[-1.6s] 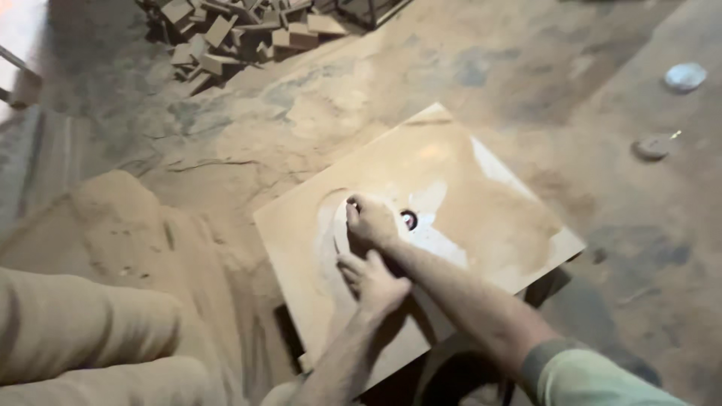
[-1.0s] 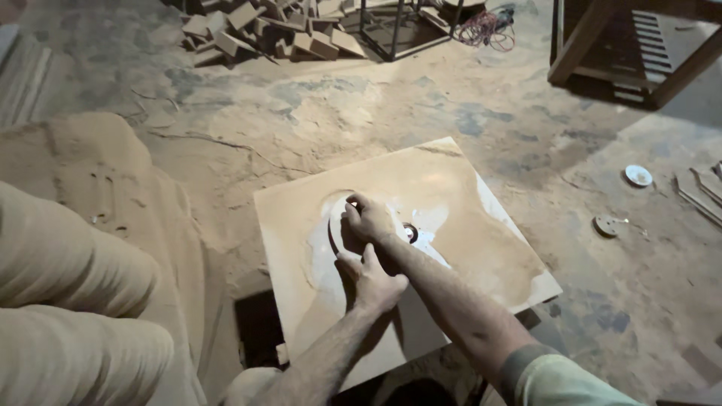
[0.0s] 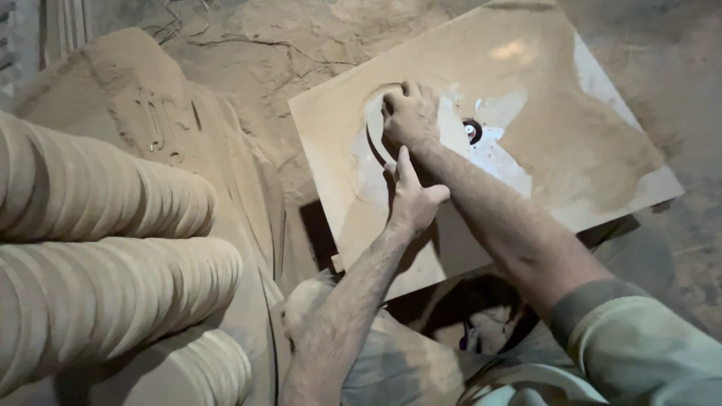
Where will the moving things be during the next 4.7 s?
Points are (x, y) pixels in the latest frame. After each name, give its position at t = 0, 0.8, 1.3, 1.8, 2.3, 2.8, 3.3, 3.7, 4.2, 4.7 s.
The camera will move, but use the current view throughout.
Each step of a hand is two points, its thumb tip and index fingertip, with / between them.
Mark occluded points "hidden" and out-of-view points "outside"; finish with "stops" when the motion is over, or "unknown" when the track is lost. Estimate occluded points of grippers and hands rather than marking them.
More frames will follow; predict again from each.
oval wooden board: (415, 138) (405, 136) (406, 138) (408, 159) (363, 294) outside outside outside stops
left hand: (445, 191)/(398, 147) (373, 145)/(357, 126) (407, 191)/(385, 163) (445, 222)/(415, 181) (397, 297)/(382, 278) outside (143, 391)/(140, 395) outside outside outside
right hand: (385, 109)/(386, 102) (373, 132)/(358, 103) (379, 112)/(366, 84) (382, 121)/(370, 98) (356, 217)/(349, 204) (426, 321)/(418, 302) (434, 338)/(431, 325) (441, 328)/(439, 315) (446, 329)/(446, 315) (446, 331)/(447, 317)

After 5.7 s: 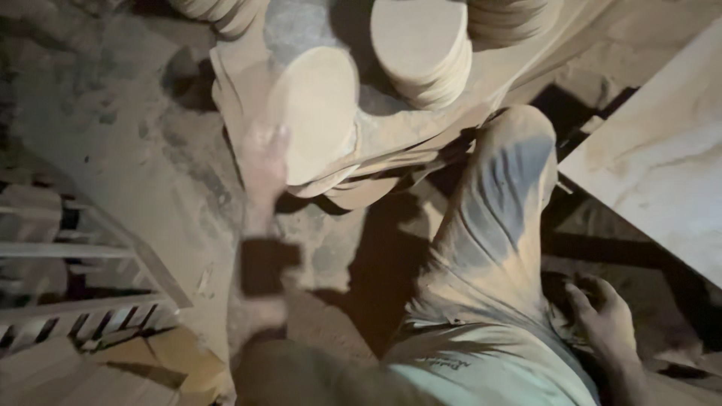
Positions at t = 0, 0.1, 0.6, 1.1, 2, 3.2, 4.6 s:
oval wooden board: (312, 115) (387, 104) outside outside outside outside outside
left hand: (288, 130)/(281, 114) (352, 131)/(344, 114) outside (665, 286)/(714, 255) (707, 248)/outside (707, 228)/outside outside
right hand: (571, 288)/(582, 278) (576, 287)/(588, 272) outside outside outside outside outside

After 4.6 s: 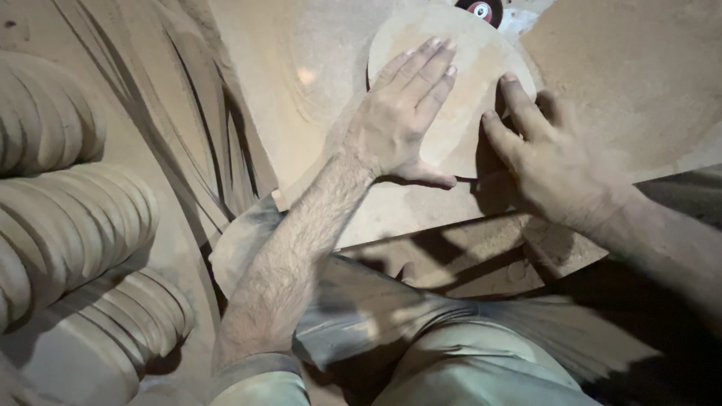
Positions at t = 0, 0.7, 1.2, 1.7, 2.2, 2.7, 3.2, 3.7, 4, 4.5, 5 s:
oval wooden board: (453, 92) (451, 93) (455, 94) (463, 89) (463, 86) (454, 88) (447, 75) (445, 76) (441, 71) (435, 73) (426, 70)
left hand: (457, 182)/(447, 67) (476, 163)/(437, 64) (474, 157)/(439, 60) (478, 167)/(458, 56) (474, 163)/(453, 60) (465, 144)/(435, 53) (463, 130)/(438, 40) (426, 148)/(458, 42) (435, 147)/(443, 41) (442, 138)/(429, 34) (434, 126)/(393, 38)
right hand: (525, 169)/(489, 111) (519, 148)/(482, 110) (516, 145)/(486, 97) (526, 170)/(492, 104) (519, 155)/(486, 105) (496, 146)/(465, 98) (499, 147)/(468, 88) (504, 154)/(468, 89) (495, 143)/(468, 77) (484, 124)/(463, 68) (414, 19)/(408, 17)

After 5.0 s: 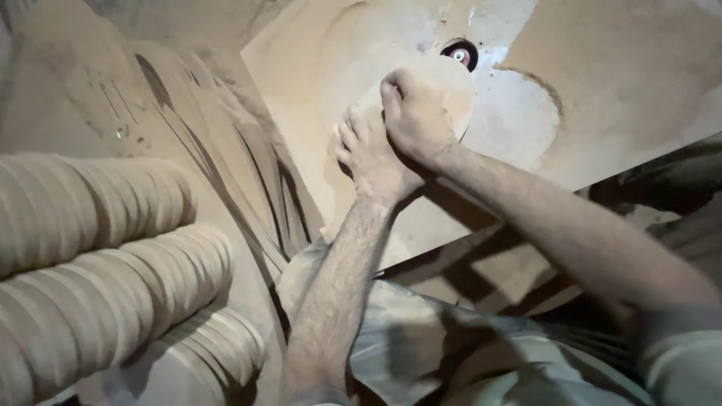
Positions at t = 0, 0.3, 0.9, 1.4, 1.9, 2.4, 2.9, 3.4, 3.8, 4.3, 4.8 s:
oval wooden board: (408, 122) (407, 116) (414, 108) (411, 109) (396, 107) (391, 125) (408, 117) (404, 112) (399, 106) (398, 104) (401, 119)
left hand: (430, 161)/(379, 104) (432, 154)/(384, 111) (432, 173)/(388, 125) (431, 162)/(392, 129) (422, 148)/(391, 133) (371, 192)/(359, 122) (413, 192)/(377, 132) (444, 190)/(388, 137) (438, 181)/(393, 134) (429, 168)/(386, 125) (444, 177)/(391, 136)
right hand: (386, 91)/(384, 88) (386, 81)/(390, 78) (386, 77)/(390, 71) (374, 70)/(380, 60) (371, 55)/(375, 48) (366, 62)/(371, 56) (353, 60)/(368, 70) (339, 73)/(342, 56) (335, 73)/(337, 59) (335, 59)/(334, 47) (380, 84)/(381, 75)

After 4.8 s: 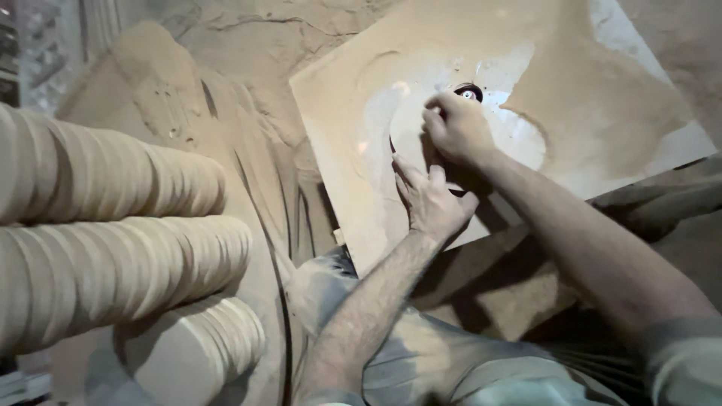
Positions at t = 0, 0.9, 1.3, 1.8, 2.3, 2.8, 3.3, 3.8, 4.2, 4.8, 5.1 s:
oval wooden board: (442, 141) (449, 121) (452, 134) (456, 133) (463, 134) (463, 136) (458, 144) (447, 148) (454, 139) stops
left hand: (477, 192)/(432, 155) (442, 174)/(423, 113) (459, 185)/(426, 121) (476, 182)/(433, 124) (488, 177)/(442, 135) (488, 184)/(432, 150) (489, 177)/(435, 145) (467, 186)/(430, 123) (463, 185)/(434, 123) (487, 178)/(447, 152) (490, 177)/(442, 150)
right hand: (427, 110)/(428, 104) (421, 112)/(420, 108) (416, 117)/(420, 117) (417, 115)/(421, 113) (417, 115)/(424, 110) (417, 111)/(422, 105) (418, 114)/(419, 109) (433, 121)/(433, 114) (431, 118)/(429, 111) (425, 120)/(427, 116) (424, 110)/(426, 104)

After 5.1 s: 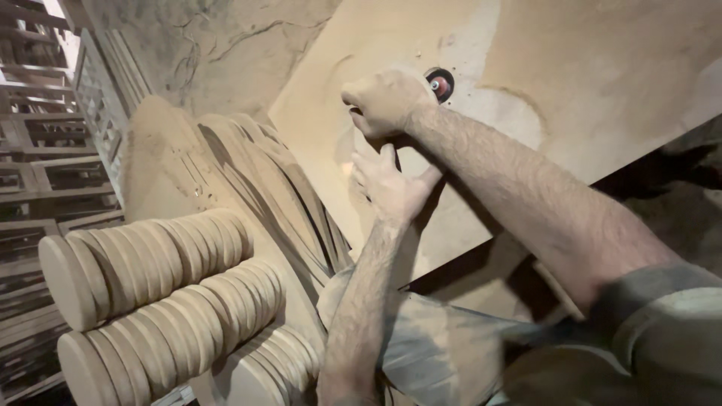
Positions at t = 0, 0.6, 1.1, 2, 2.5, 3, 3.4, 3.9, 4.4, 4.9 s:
oval wooden board: (396, 131) (396, 159) (396, 151) (402, 114) (406, 137) (401, 120) (396, 119) (400, 115) (391, 114) (419, 102)
left hand: (444, 168)/(392, 146) (430, 200)/(396, 180) (393, 218)/(380, 151) (441, 162)/(394, 130) (435, 187)/(396, 161) (402, 179)/(369, 116) (413, 171)/(372, 127) (430, 156)/(375, 116) (424, 136)/(354, 114) (438, 148)/(389, 86)
right hand: (354, 115)/(357, 107) (373, 134)/(372, 124) (364, 125)/(363, 119) (353, 96)/(356, 91) (369, 118)/(370, 112) (371, 123)/(371, 117) (364, 130)/(365, 126) (362, 119)/(364, 113) (364, 88)/(363, 78) (397, 67)/(396, 58)

